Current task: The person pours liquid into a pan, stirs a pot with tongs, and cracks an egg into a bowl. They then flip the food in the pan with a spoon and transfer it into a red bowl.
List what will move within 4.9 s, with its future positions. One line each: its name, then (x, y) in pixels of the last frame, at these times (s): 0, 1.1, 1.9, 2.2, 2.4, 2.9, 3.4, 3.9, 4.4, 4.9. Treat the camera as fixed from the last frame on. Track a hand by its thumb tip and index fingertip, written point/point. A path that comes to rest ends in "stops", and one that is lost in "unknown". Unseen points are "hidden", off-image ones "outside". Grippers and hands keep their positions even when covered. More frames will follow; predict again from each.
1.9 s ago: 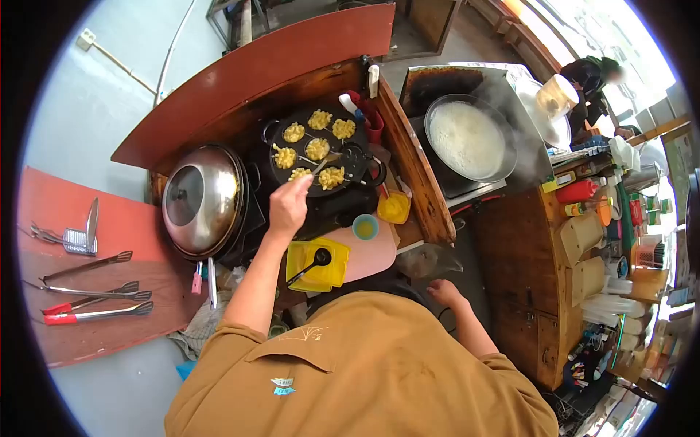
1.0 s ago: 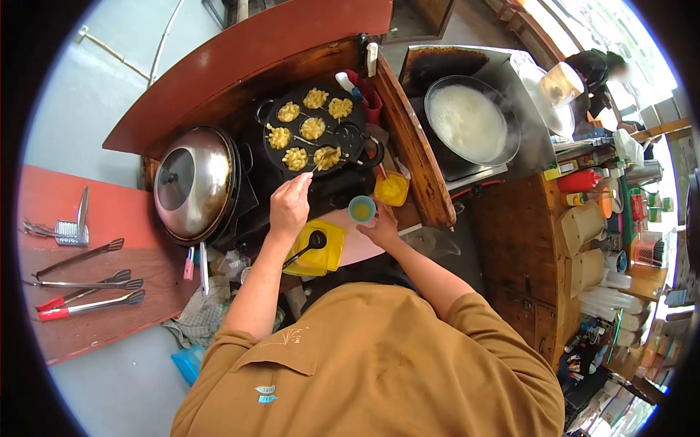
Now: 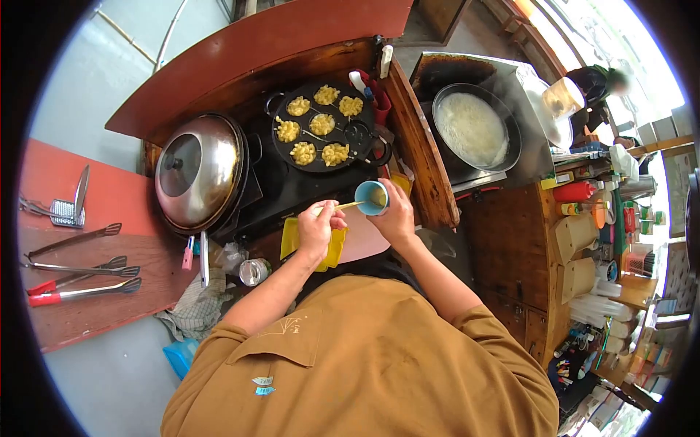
small metal spoon: (354, 204) (320, 160) (319, 156) (321, 156) (335, 157) (299, 145) (287, 153) (276, 130) (285, 134) (294, 128)
light blue plastic cup: (372, 198) (370, 215) stops
left hand: (331, 201)/(337, 203) (308, 172)/(308, 166) (310, 173)/(308, 168) (312, 170)/(312, 165) (326, 176)/(329, 168) (286, 161)/(286, 156) (277, 169)/(276, 161) (281, 148)/(279, 134) (288, 153)/(287, 141) (295, 154)/(298, 138)
right hand: (369, 208)/(381, 182) (361, 229)/(373, 203) (368, 235)/(385, 207) (371, 237)/(389, 212) (371, 240)/(389, 216) (384, 247)/(396, 228) (393, 251)/(396, 238) (411, 256)/(414, 245) (429, 260)/(430, 251) (447, 260)/(447, 252)

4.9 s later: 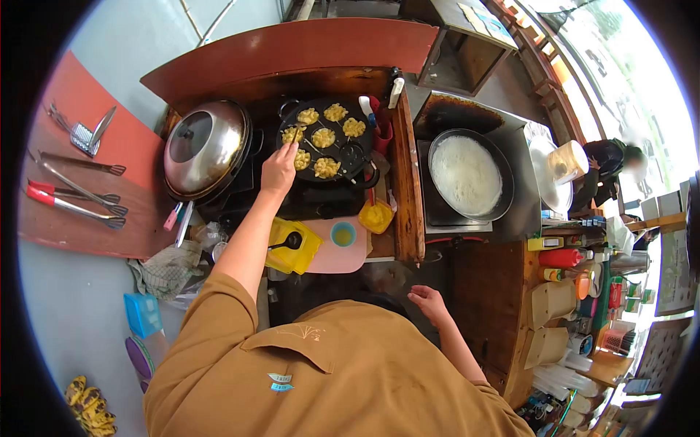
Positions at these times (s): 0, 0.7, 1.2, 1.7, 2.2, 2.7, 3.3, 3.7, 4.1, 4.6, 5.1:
small metal spoon: (296, 134) (275, 190) (260, 236) (261, 231) (293, 217) (339, 232) (337, 227) stops
steel tongs with slotted tips: (80, 177) (80, 177) (80, 177) (80, 177) (80, 177) (80, 177) (80, 177) (80, 177) (83, 181) (86, 157) (97, 131)
left hand: (289, 156)/(295, 143) (263, 213)/(263, 203) (262, 264)/(256, 246) (254, 259)/(252, 240) (271, 231)/(280, 226) (330, 233)/(331, 233) (333, 225)/(341, 207) (292, 209)/(297, 185) (63, 181)/(62, 166) (64, 171)/(63, 178) (70, 134)/(69, 135)
right hand: (409, 296)/(412, 289) (419, 293)/(419, 287) (299, 260)/(309, 258) (300, 247)/(311, 247) (319, 264)/(318, 264) (342, 255)/(364, 241) (344, 268)/(361, 256) (371, 291)/(379, 290) (387, 300)/(393, 297) (386, 295)/(391, 293) (390, 305)/(396, 295)

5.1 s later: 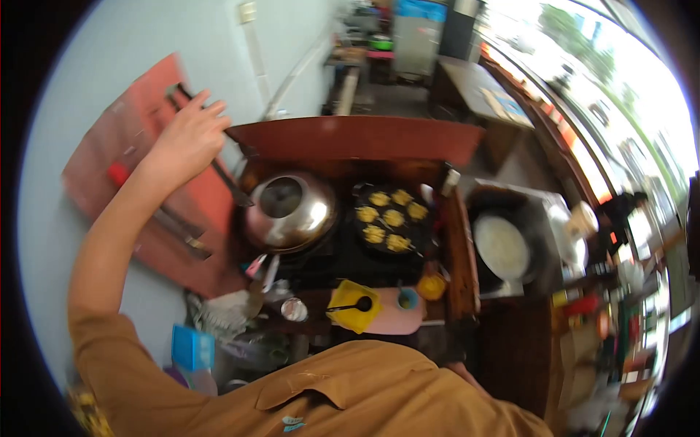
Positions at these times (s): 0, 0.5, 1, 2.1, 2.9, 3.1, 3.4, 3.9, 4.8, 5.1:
steel tongs with slotted tips: (213, 158) (495, 217) (490, 240) (505, 239) (505, 255) (509, 258) (510, 253) (505, 247) (502, 251) (491, 257)
left hand: (208, 146)/(207, 146) (492, 216)/(488, 208) (498, 244)/(495, 238) (509, 243)/(507, 240) (509, 258)/(508, 254) (512, 262)/(510, 258) (516, 255)/(510, 255) (506, 251)/(503, 247) (493, 262)/(493, 256) (480, 270)/(477, 268)
right hand: (439, 362)/(442, 355) (448, 391)/(447, 393) (464, 429)/(462, 431) (489, 410)/(485, 412) (494, 400)/(491, 401) (484, 405)/(480, 407) (481, 406)/(477, 409) (480, 410)/(477, 408) (483, 406)/(478, 409) (459, 420)/(453, 425)

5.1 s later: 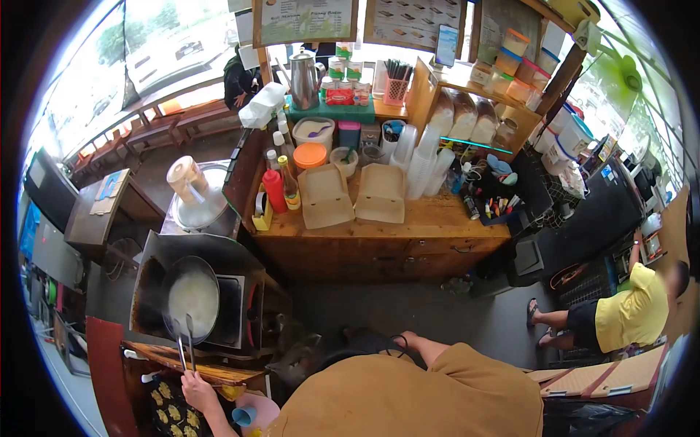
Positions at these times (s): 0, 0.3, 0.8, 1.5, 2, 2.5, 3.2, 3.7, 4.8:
steel tongs with slotted tips: (186, 350) (189, 350) (190, 350) (173, 361) hidden hidden hidden hidden hidden
left hand: (195, 374)/(193, 378) (200, 374)/(198, 377) (209, 370)/(206, 375) (196, 379)/(191, 374) unknown
right hand: (391, 343)/(398, 345) (401, 333)/(407, 333) (416, 278)/(420, 279) (389, 284)/(391, 286) (311, 319)/(315, 315) (294, 374)/(298, 369) (317, 354)/(319, 351) (330, 346)/(330, 342) (296, 361)/(307, 360)

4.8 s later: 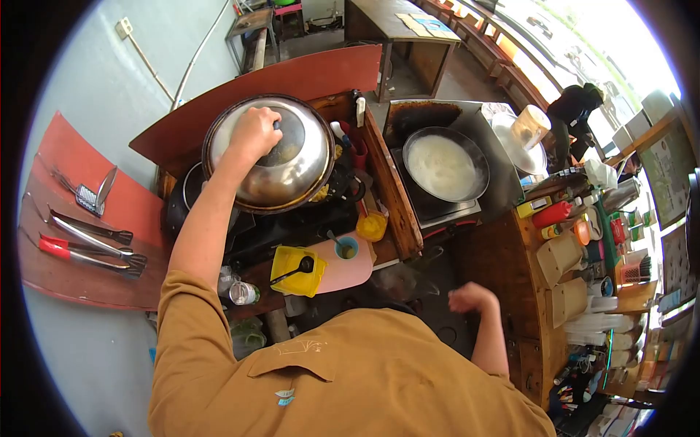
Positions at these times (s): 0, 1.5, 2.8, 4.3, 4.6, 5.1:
domed steel lid with glass top: (269, 151) (213, 244) (328, 170) (317, 166) (328, 170) (421, 240)
left hand: (275, 130)/(277, 120) (197, 243)/(190, 229) (320, 154)/(313, 145) (317, 152)/(307, 143) (320, 153)/(306, 139) (465, 277)/(465, 265)
right hand: (450, 293)/(450, 302) (334, 121)/(334, 117) (470, 219)/(458, 213) (451, 336)/(454, 338) (451, 343)/(452, 351) (473, 383)/(465, 387)

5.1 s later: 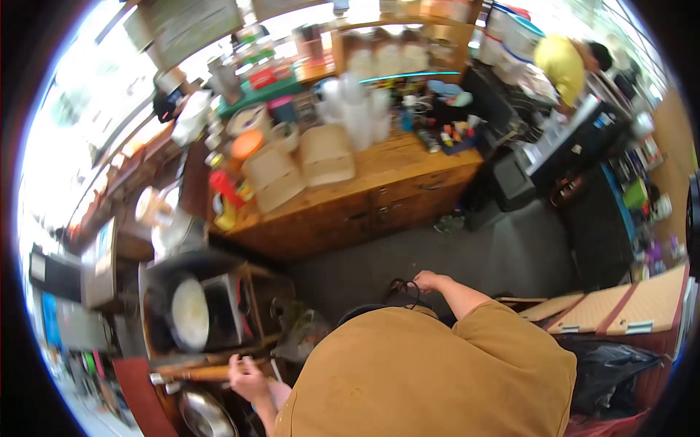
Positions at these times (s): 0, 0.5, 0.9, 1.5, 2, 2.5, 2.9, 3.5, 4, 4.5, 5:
brown egg: hidden hidden hidden hidden hidden hidden hidden hidden hidden (650, 264) (591, 266)
left hand: (245, 359)/(236, 356) (378, 236)/(376, 227) (485, 185)/(489, 181) (576, 199)/(576, 198) (611, 200)/(610, 200) (644, 224)/(644, 224) (657, 234)/(657, 231) (651, 239)/(651, 237) (671, 252)/(671, 255) (653, 258)/(647, 270) (594, 263)/(586, 268)
right hand: (406, 284)/(413, 288) (487, 274)/(489, 283) (498, 284)/(494, 290) (571, 259)/(568, 264) (579, 287)/(576, 289) (596, 291)/(593, 292) (609, 288)/(607, 287) (606, 250)/(605, 247) (589, 228)/(584, 226) (576, 239)/(571, 237) (588, 246)/(581, 246)

